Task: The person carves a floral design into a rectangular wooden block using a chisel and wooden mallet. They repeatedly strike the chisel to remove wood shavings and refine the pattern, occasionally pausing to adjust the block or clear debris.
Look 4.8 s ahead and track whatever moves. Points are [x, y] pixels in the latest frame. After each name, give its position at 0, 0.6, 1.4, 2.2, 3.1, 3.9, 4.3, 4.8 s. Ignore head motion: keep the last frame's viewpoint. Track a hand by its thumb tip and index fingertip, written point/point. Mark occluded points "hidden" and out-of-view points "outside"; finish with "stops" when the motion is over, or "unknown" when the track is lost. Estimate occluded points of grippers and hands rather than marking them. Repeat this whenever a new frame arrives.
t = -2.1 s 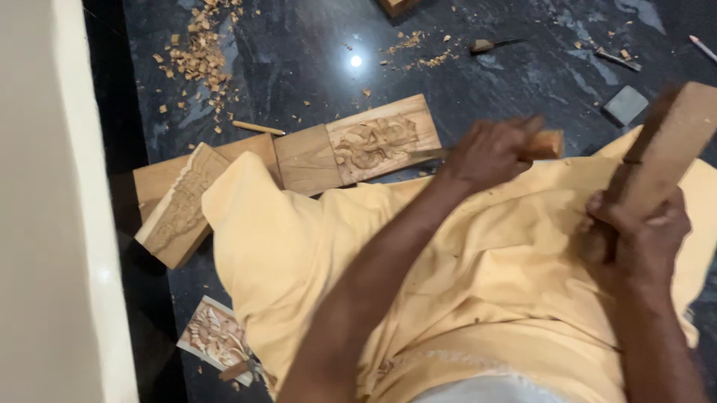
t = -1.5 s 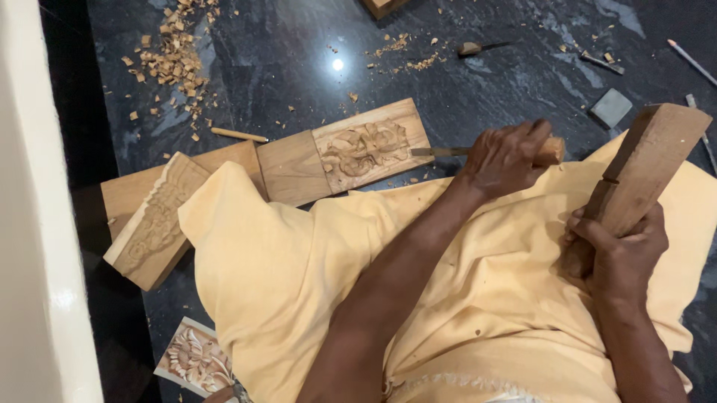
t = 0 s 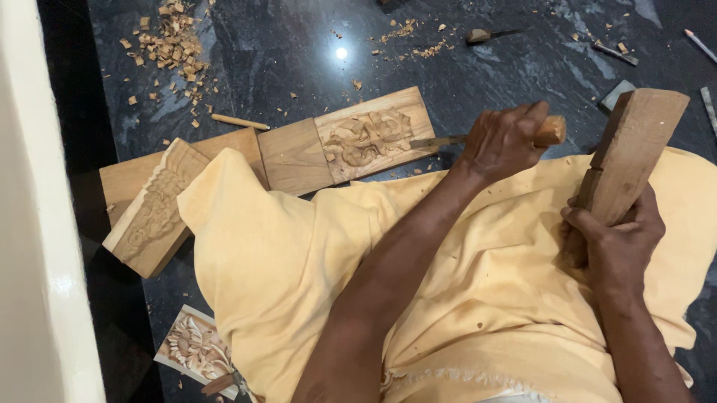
wooden block mallet: [623, 174] [620, 173] [624, 163] [620, 131] [618, 152] [594, 170] [587, 166] [601, 155]
left hand: [554, 135]/[536, 121] [553, 136]/[537, 123] [541, 130]/[536, 119] [540, 125]/[538, 112] [533, 143]/[539, 122] [536, 147]/[544, 125] [535, 140]/[540, 121] [534, 126]/[535, 108]
right hand: [569, 209]/[598, 182] [568, 206]/[594, 181] [570, 198]/[597, 168] [571, 176]/[602, 124] [567, 191]/[608, 136] [556, 206]/[596, 157] [552, 201]/[587, 157] [555, 193]/[593, 153]

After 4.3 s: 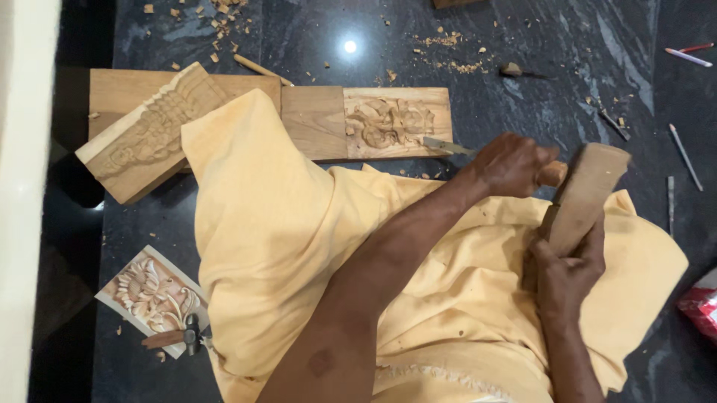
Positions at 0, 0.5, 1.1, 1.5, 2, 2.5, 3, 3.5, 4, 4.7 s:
wooden block mallet: [578, 213] [592, 207] [593, 212] [593, 213] [603, 208] [589, 207] [575, 205] [617, 219] [616, 215] [598, 213]
left hand: [532, 179]/[542, 163] [536, 166]/[542, 150] [543, 177]/[558, 157] [542, 176]/[555, 160] [544, 174]/[553, 156] [542, 174]/[550, 160] [538, 165]/[545, 153] [554, 178]/[561, 166] [550, 167]/[554, 155] [543, 170]/[553, 158]
right hand: [539, 237]/[580, 205] [543, 230]/[584, 204] [546, 236]/[596, 207] [546, 240]/[595, 209] [549, 235]/[591, 206] [552, 233]/[594, 203] [541, 233]/[585, 204] [564, 236]/[604, 225] [556, 239]/[609, 218] [549, 232]/[597, 205]

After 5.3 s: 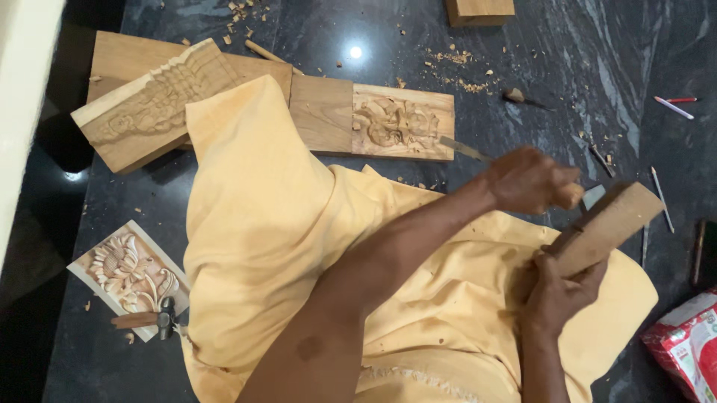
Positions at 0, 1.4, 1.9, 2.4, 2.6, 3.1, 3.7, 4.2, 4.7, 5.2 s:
wooden-handled chisel: [510, 169] [501, 157] [510, 160] [508, 155] [506, 155] [501, 154] [502, 147] [501, 152] [493, 145] [501, 147]
wooden block mallet: [589, 240] [603, 207] [615, 216] [628, 212] [620, 189] [618, 194] [597, 186] [627, 200] [608, 188] [631, 195]
left hand: [552, 186]/[553, 182] [537, 171]/[550, 159] [547, 177]/[564, 166] [545, 172]/[564, 155] [546, 174]/[563, 159] [537, 168]/[552, 154] [547, 155]/[563, 152] [540, 162]/[555, 149] [532, 154]/[544, 144] [538, 154]/[560, 137]
right hand: [540, 254]/[585, 235] [549, 228]/[582, 208] [564, 234]/[612, 216] [570, 232]/[633, 217] [576, 222]/[656, 197] [565, 218]/[612, 191] [552, 217]/[603, 187] [572, 221]/[637, 199] [556, 213]/[614, 188] [573, 218]/[646, 200]

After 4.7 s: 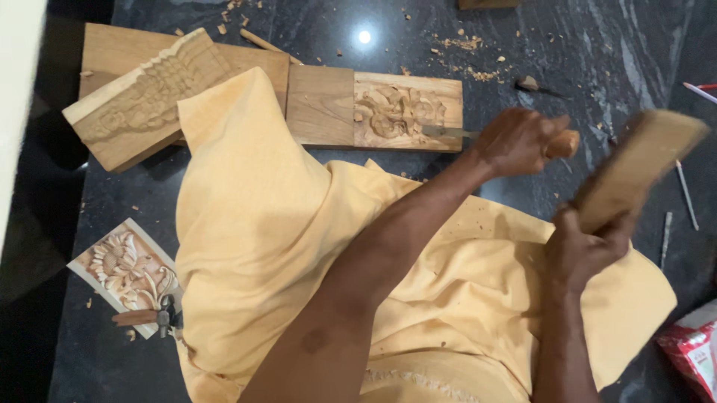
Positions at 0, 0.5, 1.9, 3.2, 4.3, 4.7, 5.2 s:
wooden-handled chisel: [501, 138] [509, 140] [512, 133] [527, 144] [530, 137] [521, 139] [521, 139]
wooden block mallet: [622, 185] [647, 192] [658, 188] [658, 184] [658, 201] [657, 200] [660, 196]
left hand: [542, 148]/[555, 137] [548, 147]/[572, 129] [562, 148]/[574, 123] [567, 149]/[584, 161] [582, 154]/[596, 128] [568, 151]/[588, 125] [571, 155]/[592, 119]
right hand: [566, 210]/[629, 185] [583, 216]/[663, 198] [590, 207]/[675, 191] [598, 203]/[651, 184] [602, 221]/[676, 203] [598, 221]/[679, 202] [599, 210]/[661, 196]

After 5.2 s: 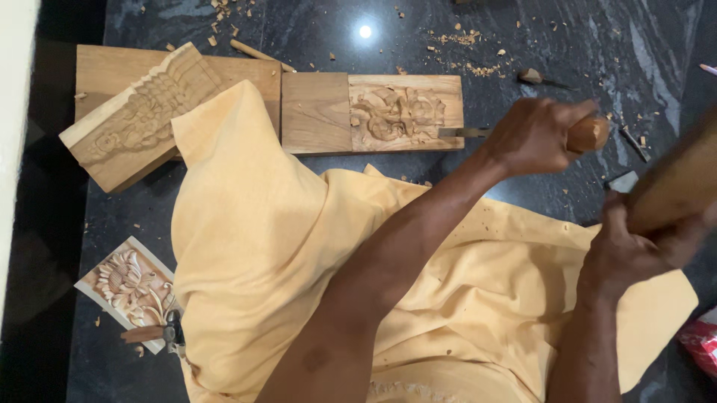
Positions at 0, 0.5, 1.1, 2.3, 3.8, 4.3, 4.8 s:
wooden-handled chisel: [523, 133] [521, 138] [519, 138] [506, 125] [527, 124] stops
wooden block mallet: [673, 188] [666, 190] [626, 171] [628, 164] [646, 140] [640, 133] [653, 127]
left hand: [576, 148]/[597, 110] [564, 147]/[583, 128] [558, 146]/[586, 125] [558, 130]/[580, 129] [570, 126]/[588, 110] [575, 122]/[593, 98] [573, 118]/[586, 102]
right hand: [608, 205]/[674, 189] [607, 194]/[648, 177] [582, 201]/[627, 169] [573, 196]/[620, 171] [609, 172]/[654, 147] [593, 167]/[638, 135] [599, 164]/[650, 128]

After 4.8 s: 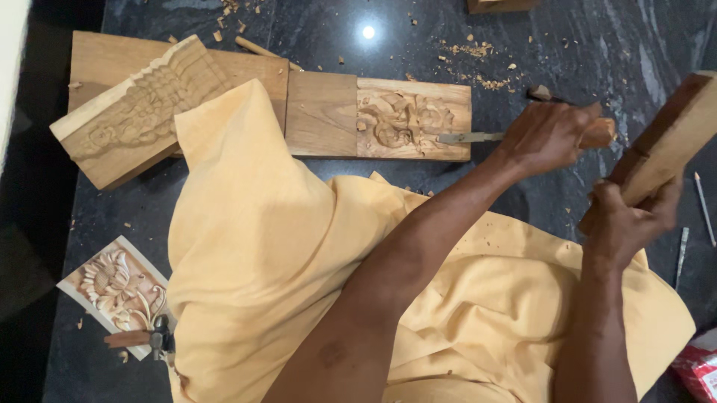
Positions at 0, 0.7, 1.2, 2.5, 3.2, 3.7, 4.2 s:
wooden block mallet: [654, 151] [635, 148] [647, 151] [630, 175] [631, 175] [654, 185] [656, 165]
left hand: [575, 136]/[588, 121] [571, 134]/[592, 112] [574, 132]/[595, 110] [561, 149]/[574, 142] [571, 136]/[586, 137] [569, 146]/[583, 137] [571, 138]/[586, 126]
right hand: [599, 185]/[651, 152] [596, 186]/[644, 148] [592, 186]/[636, 153] [588, 210]/[633, 185] [580, 209]/[629, 182] [600, 212]/[655, 183] [597, 204]/[658, 174]

